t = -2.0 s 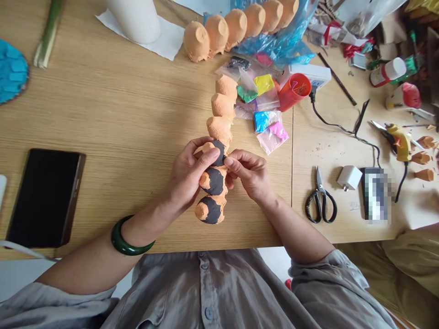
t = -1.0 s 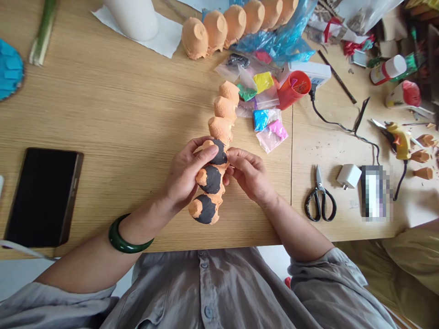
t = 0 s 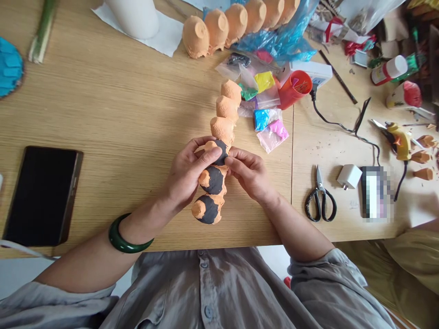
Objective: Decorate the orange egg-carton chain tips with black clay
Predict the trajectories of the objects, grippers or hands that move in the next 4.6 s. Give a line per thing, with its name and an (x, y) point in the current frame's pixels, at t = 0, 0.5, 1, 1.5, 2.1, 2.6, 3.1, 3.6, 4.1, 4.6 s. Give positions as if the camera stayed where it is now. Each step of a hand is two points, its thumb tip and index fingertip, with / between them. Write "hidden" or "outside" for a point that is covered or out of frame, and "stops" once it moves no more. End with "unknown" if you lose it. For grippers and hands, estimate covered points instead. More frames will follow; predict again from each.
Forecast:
orange egg-carton chain with black clay rings: (219, 150) (219, 150) (216, 148) (217, 149) (216, 147) (210, 140) (206, 132) (203, 130) (211, 135) (204, 134)
left hand: (230, 144)/(215, 141) (232, 148)/(216, 142) (226, 141)/(214, 140) (230, 144)/(214, 141) (226, 142)/(212, 141) (218, 134)/(206, 134) (214, 140)/(199, 127) (213, 136)/(198, 127) (221, 148)/(205, 133) (215, 140)/(198, 129)
right hand: (223, 157)/(222, 164) (220, 157)/(223, 166) (228, 149)/(222, 160) (218, 161)/(219, 162) (225, 151)/(220, 162) (238, 145)/(237, 142) (232, 140)/(228, 146) (236, 142)/(234, 144) (216, 164)/(215, 169) (217, 175)/(203, 170)

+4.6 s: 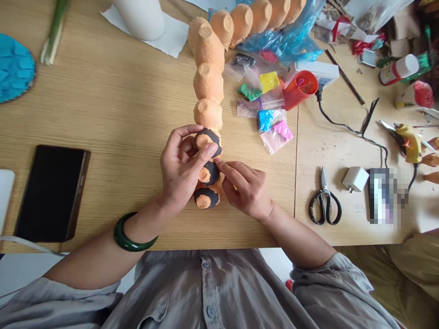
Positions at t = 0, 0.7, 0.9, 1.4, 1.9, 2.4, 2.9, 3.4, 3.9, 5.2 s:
orange egg-carton chain with black clay rings: (208, 134) (219, 139) (218, 140) (218, 139) (225, 143) (218, 138) (222, 141) (219, 136) (216, 135) (206, 141)
left hand: (219, 141)/(202, 130) (228, 153)/(210, 135) (224, 151)/(210, 135) (226, 150)/(212, 135) (230, 157)/(219, 138) (222, 150)/(211, 134) (230, 160)/(217, 138) (227, 150)/(212, 134) (225, 145)/(209, 132) (217, 146)/(212, 140)
right hand: (220, 176)/(206, 171) (217, 165)/(221, 173) (220, 166)/(221, 175) (220, 164)/(216, 172) (219, 168)/(217, 176) (217, 166)/(219, 177) (216, 170)/(215, 175) (220, 161)/(218, 175) (218, 162)/(216, 174) (259, 127)/(255, 129)

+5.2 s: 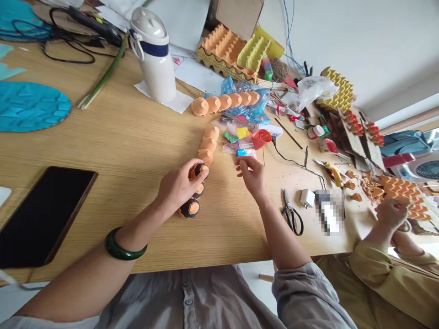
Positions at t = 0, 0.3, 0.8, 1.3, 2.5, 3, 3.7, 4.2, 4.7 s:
small clear bag of black clay: (226, 120) (225, 127) (223, 141) (220, 158) (212, 173) (217, 172) (212, 179) (211, 178) (208, 183)
left hand: (207, 171)/(203, 167) (201, 168)/(200, 168) (195, 157)/(191, 141) (216, 175)/(220, 165) (211, 179)/(209, 189) (213, 182)/(212, 194) (210, 179)/(224, 163) (216, 181)/(221, 151) (209, 166)/(213, 164)
right hand: (237, 159)/(235, 161) (228, 139)/(222, 139) (230, 117)/(224, 120) (232, 163)/(235, 168) (222, 180)/(225, 184) (224, 181)/(217, 180) (228, 178)/(225, 182) (228, 178)/(226, 171) (216, 189)/(206, 179)

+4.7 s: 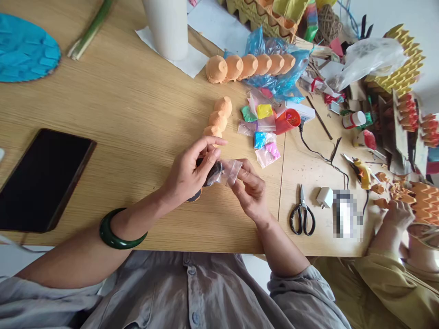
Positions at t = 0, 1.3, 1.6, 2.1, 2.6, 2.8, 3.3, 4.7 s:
small clear bag of black clay: (219, 172) (216, 178) (217, 180) (215, 183) (217, 184) (216, 181) (215, 174) (213, 174)
small piece of black clay: hidden hidden hidden hidden hidden (231, 184) (242, 162) (237, 184)
left hand: (222, 150)/(226, 147) (218, 152)/(225, 155) (221, 151)/(224, 154) (217, 150)/(223, 149) (219, 154)/(225, 152) (217, 150)/(222, 149) (214, 144)/(219, 145) (210, 143)/(216, 143)
right hand: (228, 179)/(217, 166) (221, 181)/(218, 171) (220, 182)/(216, 177) (214, 193)/(211, 188) (228, 203)/(226, 196) (231, 192)/(228, 187) (246, 157)/(240, 163) (217, 186)/(214, 173)

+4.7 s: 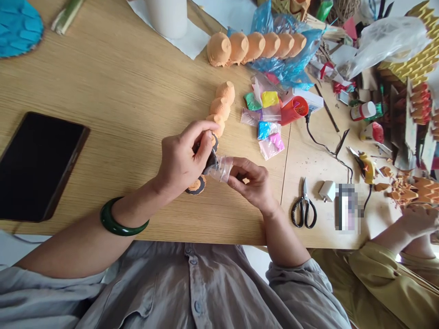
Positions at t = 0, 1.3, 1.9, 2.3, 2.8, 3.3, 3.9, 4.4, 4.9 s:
small clear bag of black clay: (215, 164) (219, 158) (218, 151) (217, 148) (219, 148) (221, 150) (229, 156) (235, 166) (223, 164)
small piece of black clay: (240, 175) hidden (248, 164) (248, 164) (248, 158) hidden hidden hidden hidden
left hand: (213, 131)/(219, 132) (233, 153)/(234, 149) (224, 138)/(223, 139) (221, 132)/(221, 135) (220, 132)/(220, 136) (223, 136)/(222, 138) (224, 145)/(225, 139) (231, 155)/(234, 148) (226, 143)/(228, 138)
right hand: (219, 177)/(216, 164) (231, 162)/(232, 168) (250, 145)/(244, 154) (246, 146)/(246, 152) (247, 156)/(250, 140) (256, 138)/(249, 146) (238, 154)/(240, 170) (242, 150)/(248, 172) (226, 167)/(231, 181)

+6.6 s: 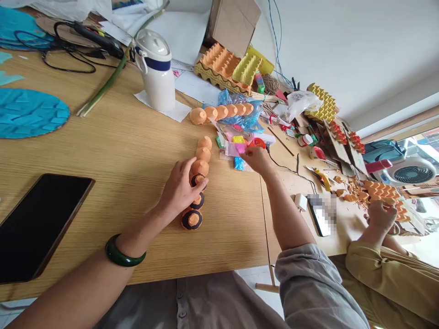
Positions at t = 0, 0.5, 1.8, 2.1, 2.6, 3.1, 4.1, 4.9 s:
small piece of black clay: hidden hidden (218, 184) (218, 184) (216, 180) (208, 171) hidden hidden
left hand: (205, 178)/(197, 158) (201, 179)/(199, 161) (215, 184)/(224, 180) (213, 184)/(219, 183) (212, 179)/(216, 179) (210, 168)/(209, 166) (203, 171)/(203, 175) unknown
right hand: (241, 155)/(243, 157) (235, 158)/(232, 159) (218, 180)/(216, 193) (217, 180)/(215, 193) (221, 177)/(215, 186) (223, 173)/(213, 182) (222, 176)/(223, 184) (221, 178)/(218, 179)

